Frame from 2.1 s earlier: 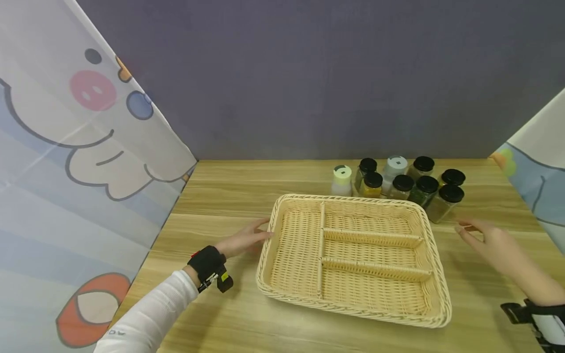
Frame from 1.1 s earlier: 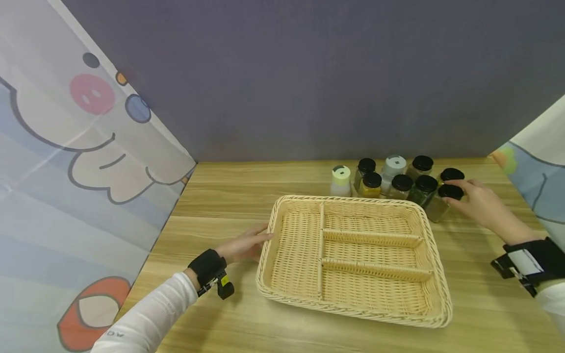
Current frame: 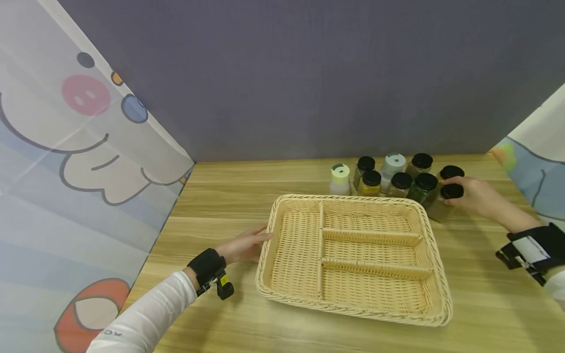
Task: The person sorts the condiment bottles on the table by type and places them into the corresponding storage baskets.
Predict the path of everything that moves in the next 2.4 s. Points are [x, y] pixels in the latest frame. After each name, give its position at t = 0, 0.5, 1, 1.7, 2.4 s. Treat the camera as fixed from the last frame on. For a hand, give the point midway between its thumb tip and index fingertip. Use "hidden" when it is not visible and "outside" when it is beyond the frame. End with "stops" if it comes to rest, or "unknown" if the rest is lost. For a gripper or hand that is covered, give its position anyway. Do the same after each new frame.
black-lidded jar of brown spice: [445, 201] [448, 199] [452, 196] [446, 190] [399, 190]
right hand: [452, 192] [456, 191] [460, 189] [452, 183] [402, 183]

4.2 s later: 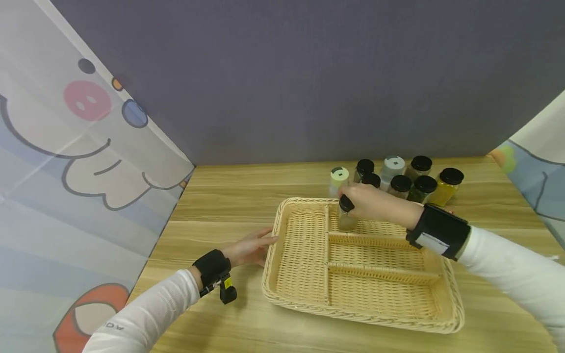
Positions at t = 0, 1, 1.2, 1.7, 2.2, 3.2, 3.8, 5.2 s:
right hand: [345, 209] [339, 215] [338, 215] [335, 217] [335, 218] [333, 209] [354, 195] [394, 177]

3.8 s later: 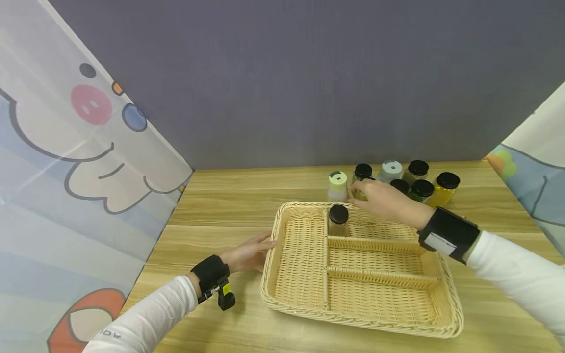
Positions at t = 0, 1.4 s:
right hand: [352, 198] [392, 180]

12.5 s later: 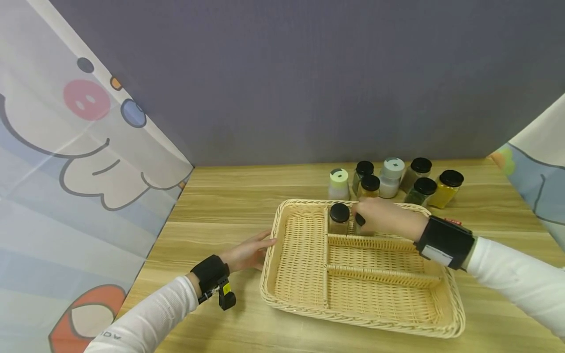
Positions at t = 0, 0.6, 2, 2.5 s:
right hand: [361, 229] [361, 230] [360, 204] [355, 188]

